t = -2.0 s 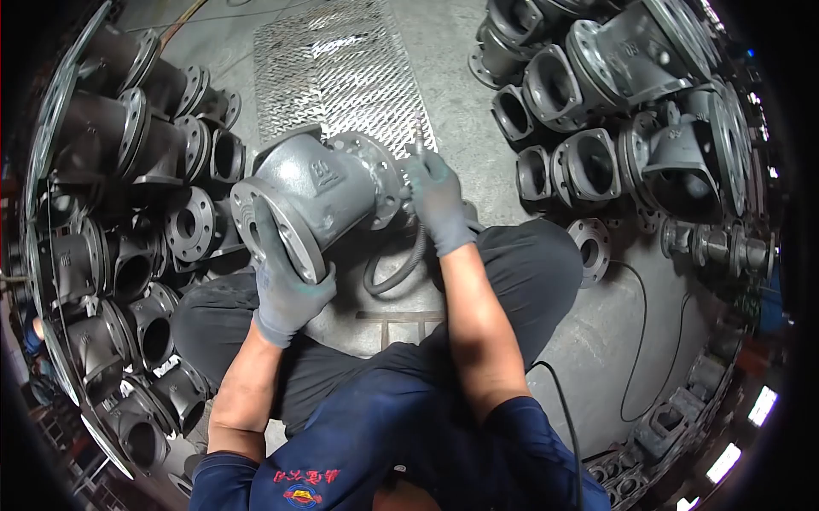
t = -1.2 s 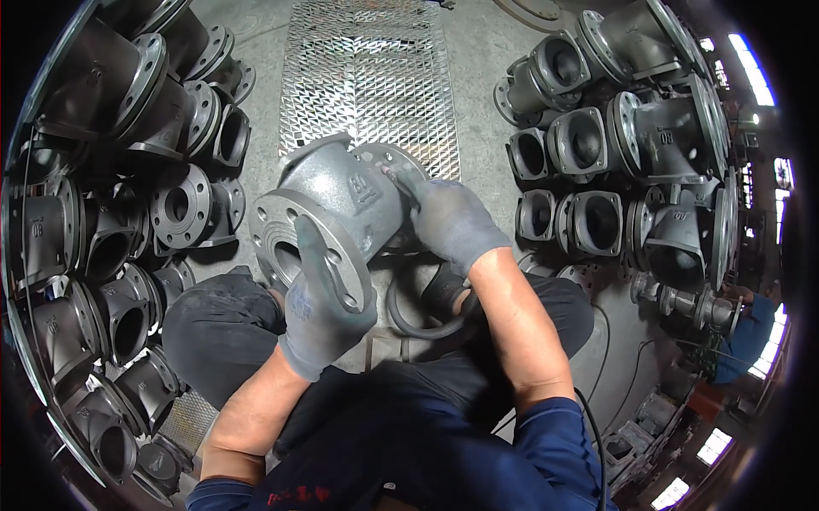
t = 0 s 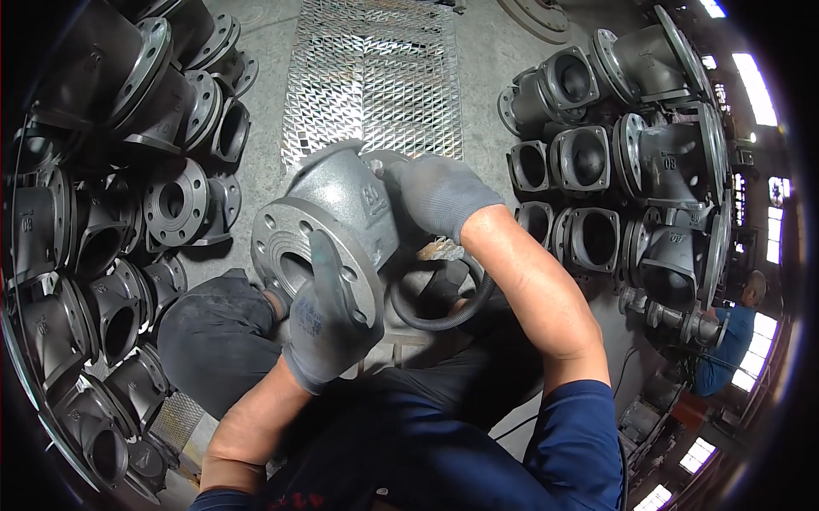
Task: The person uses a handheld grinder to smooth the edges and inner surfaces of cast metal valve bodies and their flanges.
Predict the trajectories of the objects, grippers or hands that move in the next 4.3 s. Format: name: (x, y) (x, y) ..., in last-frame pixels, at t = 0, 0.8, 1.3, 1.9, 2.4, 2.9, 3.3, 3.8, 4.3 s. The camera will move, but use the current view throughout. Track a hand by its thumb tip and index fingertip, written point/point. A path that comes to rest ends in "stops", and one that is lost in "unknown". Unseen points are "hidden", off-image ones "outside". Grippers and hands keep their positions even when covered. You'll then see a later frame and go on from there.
cast metal flanged valve body: (335, 220) (335, 219) (336, 219) (341, 223) (347, 224) (349, 224) (350, 224) (352, 224) (354, 216)
handheld grinder with hose: (399, 184) (395, 175) (396, 176) (464, 201) (459, 193) (451, 194) (444, 201) (425, 221) (414, 231)
left hand: (368, 308)/(361, 291) (363, 303)/(353, 279) (361, 304)/(353, 280) (370, 301)/(338, 243) (375, 304)/(330, 232) (370, 306)/(331, 236) (372, 318)/(331, 241) (355, 305)/(304, 232) (353, 292)/(286, 204)
right hand: (401, 178)/(394, 177) (406, 179)/(401, 178) (404, 183)/(399, 182) (475, 209)/(455, 184) (467, 197)/(445, 187) (466, 197)/(446, 189) (458, 217)/(438, 202) (433, 234)/(420, 196) (419, 253)/(418, 216)

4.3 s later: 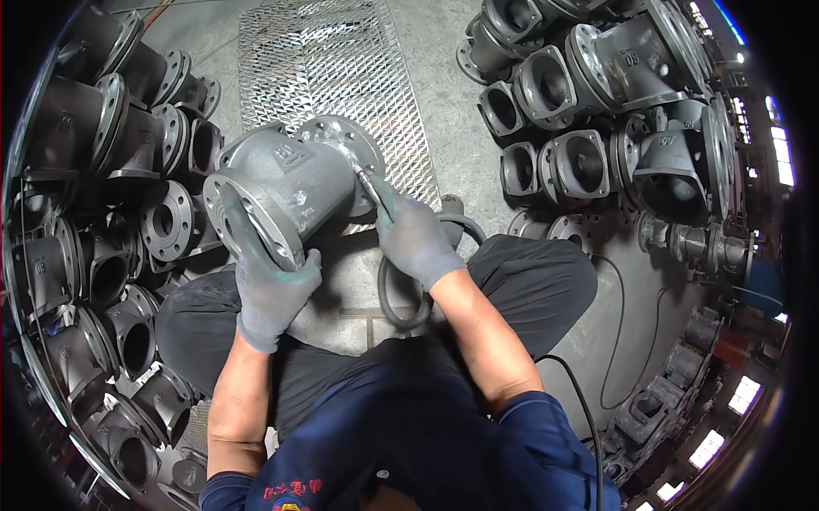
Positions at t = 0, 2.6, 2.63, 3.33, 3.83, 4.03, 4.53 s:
cast metal flanged valve body: (292, 185) (220, 198) (226, 195) (244, 217) (247, 226) (248, 219) (218, 216)
handheld grinder with hose: (372, 192) (396, 151) (395, 152) (367, 217) (372, 219) (378, 223) (386, 165)
left hand: (311, 258)/(226, 188) (300, 248)/(217, 182) (296, 252)/(214, 184) (292, 258)/(202, 196) (282, 263)/(198, 203) (257, 264)/(191, 212) (238, 259)/(177, 227)
right hand: (382, 212)/(373, 177) (395, 163)/(396, 138) (395, 166)/(396, 141) (376, 239)/(365, 200) (380, 238)/(364, 205) (388, 237)/(374, 204) (382, 182)/(385, 159)

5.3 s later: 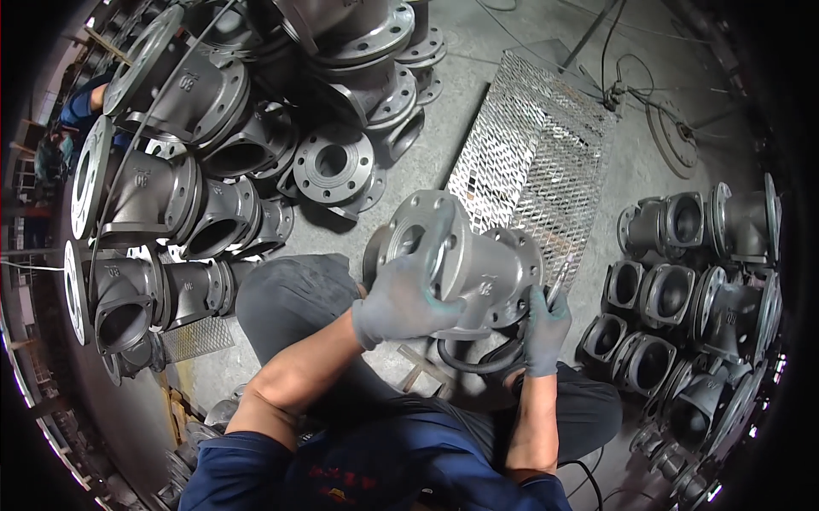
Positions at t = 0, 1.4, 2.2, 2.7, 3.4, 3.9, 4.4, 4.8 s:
cast metal flanged valve body: (471, 268) (310, 148) stops
handheld grinder with hose: (557, 286) (634, 404) outside outside (641, 478) (655, 450) (657, 453) (654, 443)
cast metal flanged valve body: (604, 406) (604, 406) (590, 414) (588, 413) (595, 397) (600, 415) (596, 380) (601, 349)
left hand: (460, 300)/(438, 202) (555, 314)/(585, 274) (573, 419)/(588, 425) (568, 420)/(594, 416) (565, 422)/(581, 414) (581, 422)/(595, 412) (575, 408)/(595, 396) (574, 344)/(587, 323)
right hand: (534, 289)/(532, 287) (627, 415)/(622, 388) outside/(618, 502) outside/(625, 505) (641, 482)/(648, 458) (654, 454)/(657, 432) (653, 456)/(659, 436) (648, 454)/(652, 431)

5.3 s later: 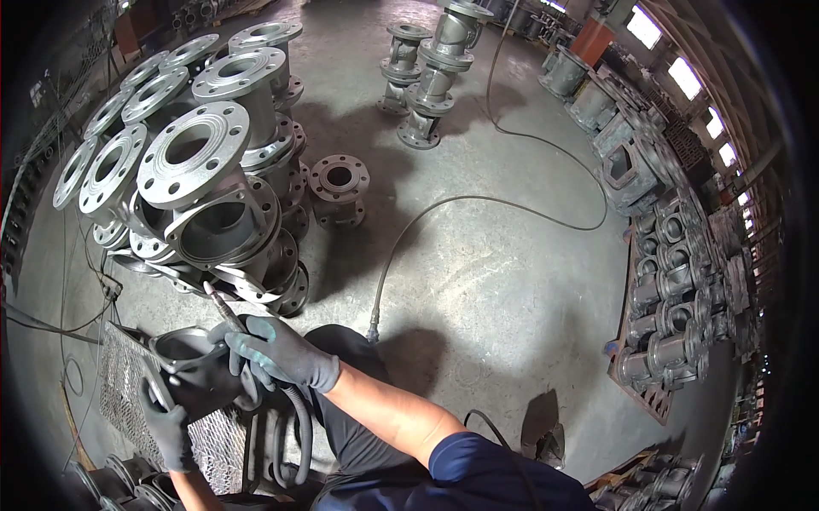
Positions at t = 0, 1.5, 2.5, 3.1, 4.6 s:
handheld grinder with hose: (230, 319) (198, 428) (219, 449) (214, 436) (206, 402)
cast metal flanged valve body: (195, 368) outside (163, 488) (176, 491) (160, 507)
left hand: (177, 411)/(142, 375) outside (210, 509)/(172, 506) outside/(195, 510) (225, 500)/(183, 502)
right hand: (227, 335)/(215, 341) (204, 435)/(192, 421) (229, 449)/(222, 439) (216, 445)/(212, 443) (207, 408)/(206, 401)

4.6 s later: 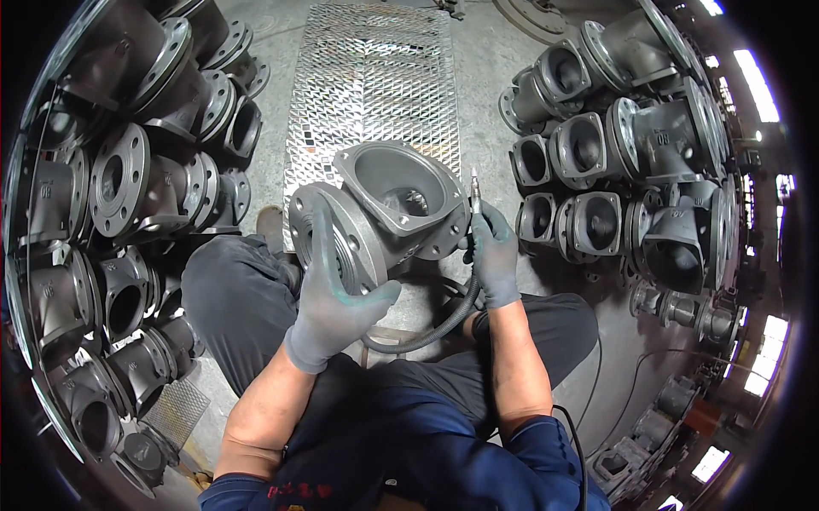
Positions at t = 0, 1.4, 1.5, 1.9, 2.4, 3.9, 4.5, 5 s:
handheld grinder with hose: (477, 208) (475, 221) (460, 228) (438, 233) (441, 216) (451, 228) (421, 217) (421, 223)
cast metal flanged valve body: (379, 215) (387, 190) (389, 196) (385, 205) (379, 207) (379, 207) (366, 213) (362, 216)
left hand: (387, 290)/(319, 203) (376, 264)/(347, 164) (376, 241)/(331, 147) (398, 236)/(312, 163) (399, 238)/(314, 168) (383, 273)/(344, 176) (365, 216)/(286, 163) (361, 218)/(287, 164)
right hand: (476, 215)/(470, 202) (474, 238)/(477, 204) (463, 245)/(464, 208) (442, 258)/(443, 215) (444, 232)/(441, 194) (454, 245)/(448, 211) (424, 235)/(424, 197) (426, 239)/(422, 200)

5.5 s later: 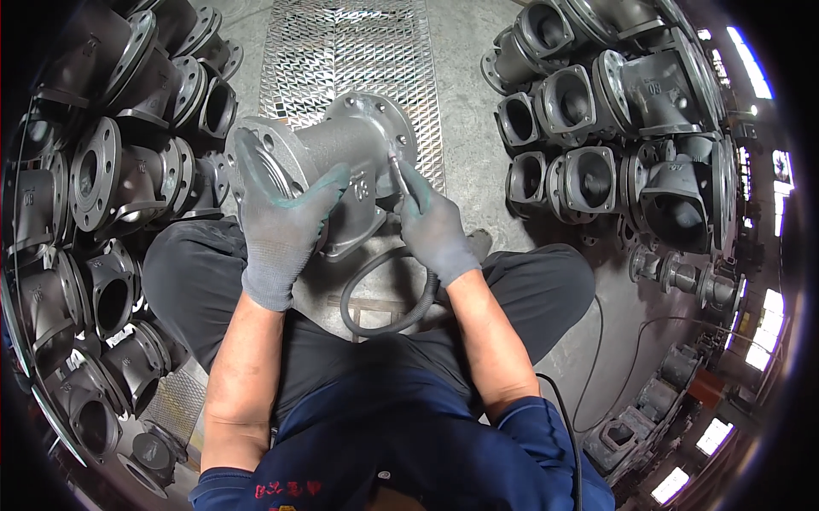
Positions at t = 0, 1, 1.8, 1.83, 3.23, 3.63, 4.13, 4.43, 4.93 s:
handheld grinder with hose: (399, 180) (435, 168) (425, 170) (425, 171) (409, 177) (403, 177) (410, 184) (401, 184) (423, 187)
cast metal flanged valve body: (329, 172) (327, 156) (326, 155) (326, 155) (327, 151) (322, 153) (323, 153) (325, 152) (317, 161)
left hand: (339, 175)/(246, 134) (302, 163)/(251, 97) (299, 172)/(256, 98) (300, 171)/(257, 98) (338, 128)/(253, 96) (336, 133)/(254, 99) (332, 132)/(250, 100) (321, 138)/(252, 102) (265, 151)/(243, 120)
right hand: (407, 197)/(400, 160) (436, 175)/(422, 160) (438, 176)/(412, 157) (437, 177)/(411, 158) (410, 183)/(404, 169) (411, 183)/(405, 164) (421, 189)/(413, 172) (413, 191)/(406, 172) (423, 202)/(426, 178)

